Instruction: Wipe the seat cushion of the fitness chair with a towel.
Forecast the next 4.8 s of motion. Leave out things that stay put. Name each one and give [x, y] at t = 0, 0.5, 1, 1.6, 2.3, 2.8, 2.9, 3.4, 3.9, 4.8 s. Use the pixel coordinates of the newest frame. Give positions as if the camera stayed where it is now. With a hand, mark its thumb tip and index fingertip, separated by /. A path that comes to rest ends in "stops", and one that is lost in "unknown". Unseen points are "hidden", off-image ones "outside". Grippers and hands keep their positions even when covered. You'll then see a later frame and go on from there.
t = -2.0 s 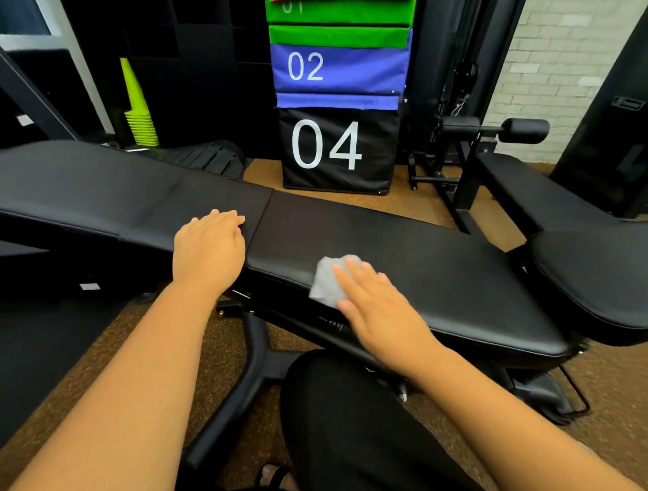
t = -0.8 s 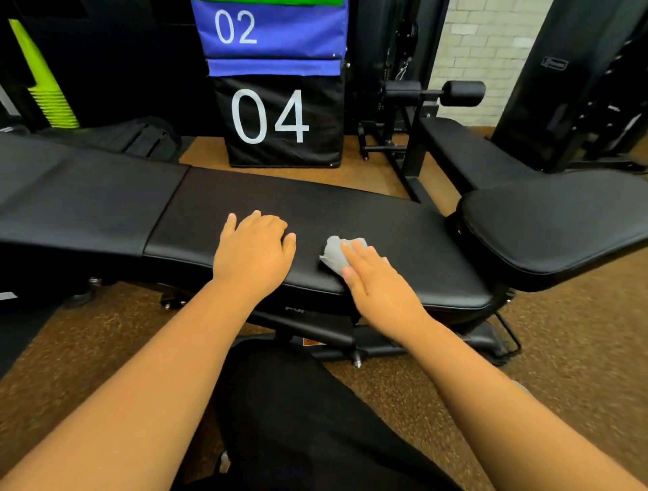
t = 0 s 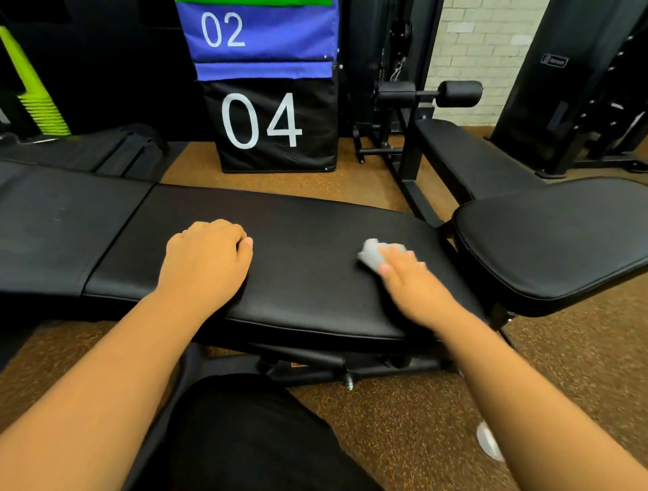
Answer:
gray towel: [375, 255] [306, 243] [312, 224] [287, 201] [221, 227] [178, 228] [185, 215] [141, 240] [161, 217] [150, 177]
left hand: [243, 234]/[239, 245] [255, 221]/[250, 216] [269, 213]/[264, 208] [181, 200]/[175, 193] [115, 201]/[123, 199] [105, 210]/[126, 190] [106, 208]/[126, 188] [105, 206]/[125, 186] [110, 205]/[111, 181] [109, 203]/[112, 182]
right hand: [384, 263]/[379, 254] [312, 253]/[307, 234] [316, 236]/[312, 223] [288, 214]/[289, 203] [233, 236]/[221, 213] [196, 241]/[176, 215] [201, 221]/[184, 199] [167, 244]/[137, 218] [177, 226]/[160, 200] [148, 183]/[165, 183]

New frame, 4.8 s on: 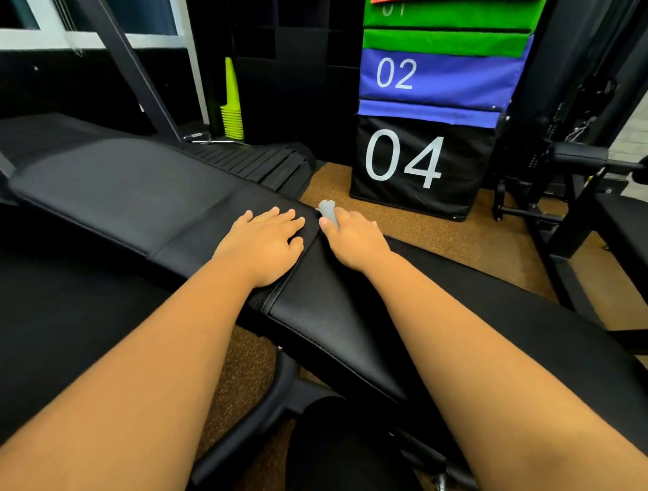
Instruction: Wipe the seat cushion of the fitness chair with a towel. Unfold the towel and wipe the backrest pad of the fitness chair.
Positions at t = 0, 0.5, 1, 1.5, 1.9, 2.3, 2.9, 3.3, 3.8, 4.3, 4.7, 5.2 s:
gray towel: [328, 212] [353, 216] [444, 256] [447, 280] [484, 340] [580, 363] [619, 437] outside outside outside outside outside
left hand: [298, 233]/[302, 212] [298, 233]/[299, 212] [296, 234]/[298, 212] [353, 226]/[340, 216] [472, 301]/[454, 303] [519, 346]/[501, 332] [562, 393]/[542, 377] [560, 395]/[539, 386] outside/[645, 403] outside outside outside
right hand: [327, 218]/[335, 218] [355, 212]/[369, 221] [448, 261]/[455, 261] [459, 291]/[458, 281] [493, 361]/[486, 327] [585, 384]/[591, 365] [635, 468]/[633, 430] outside outside outside outside outside

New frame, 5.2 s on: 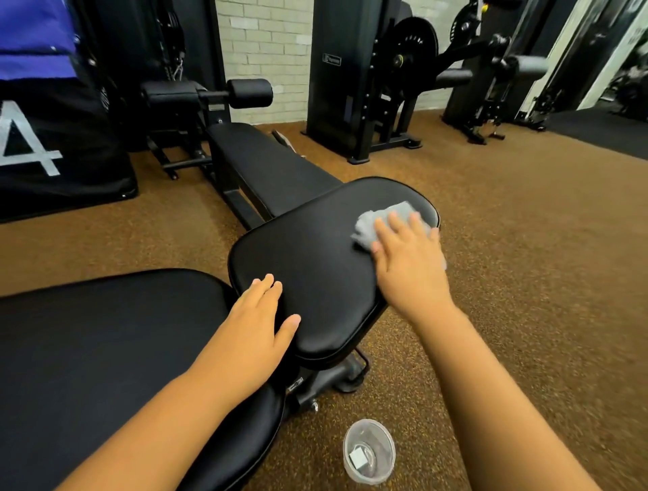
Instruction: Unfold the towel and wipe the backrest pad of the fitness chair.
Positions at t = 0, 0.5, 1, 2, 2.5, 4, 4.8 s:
gray towel: [386, 226] [388, 200] [300, 285] [298, 278] [297, 287] [337, 279] [330, 260]
left hand: [298, 308]/[279, 270] [299, 313]/[280, 271] [270, 277]/[282, 267] [279, 224]/[293, 212] [281, 209]/[276, 231] [268, 298]/[291, 293] [281, 303]/[262, 276]
right hand: [378, 241]/[381, 229] [386, 209]/[393, 199] [299, 298]/[300, 290] [305, 260]/[326, 229] [318, 249]/[357, 242] [369, 276]/[375, 271] [305, 272]/[296, 245]

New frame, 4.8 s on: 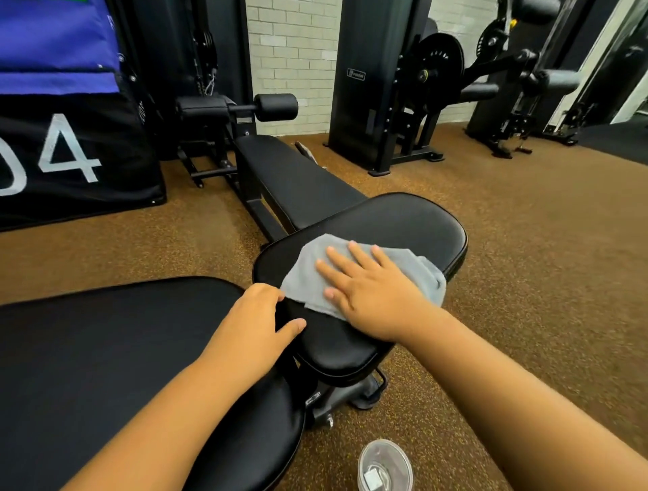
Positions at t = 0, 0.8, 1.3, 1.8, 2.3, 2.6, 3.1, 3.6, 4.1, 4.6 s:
gray towel: [354, 275] [406, 231] [395, 245] [344, 246] [318, 245] [405, 211] [410, 247] [414, 283] [393, 314] [389, 374]
left hand: [304, 316]/[286, 289] [307, 318]/[280, 284] [305, 321]/[276, 285] [304, 320]/[278, 285] [303, 320]/[275, 285] [303, 321]/[276, 283] [299, 323]/[277, 287] [297, 325]/[275, 290] [351, 337]/[343, 307] [393, 403]/[367, 382]
right hand: [329, 286]/[320, 259] [383, 234]/[382, 210] [373, 247]/[369, 223] [324, 251]/[317, 227] [286, 252]/[280, 231] [367, 203]/[372, 196] [408, 252]/[415, 231] [398, 286]/[442, 269] [377, 331]/[420, 313] [395, 394]/[408, 365]

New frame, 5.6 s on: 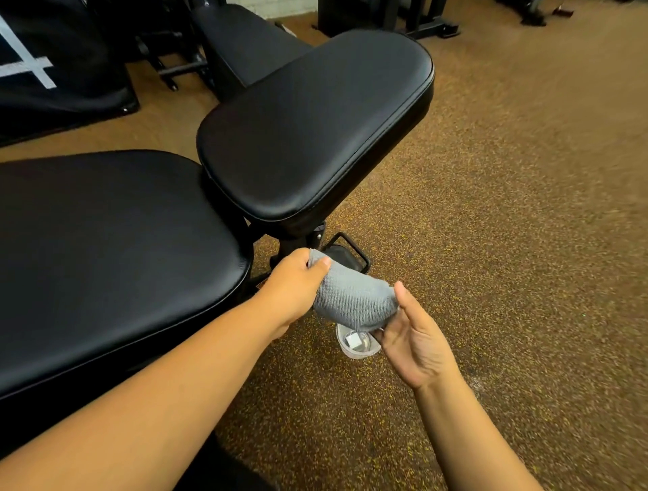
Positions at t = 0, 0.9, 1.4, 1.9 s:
gray towel: [352, 296] [347, 303] [350, 315] [356, 326]
left hand: [325, 253]/[326, 258] [346, 285]/[335, 277] [336, 289]/[326, 283] [335, 315]/[331, 296]
right hand: [392, 283]/[370, 286] [361, 312]/[364, 306] [378, 309]/[376, 302] [376, 316]/[375, 313]

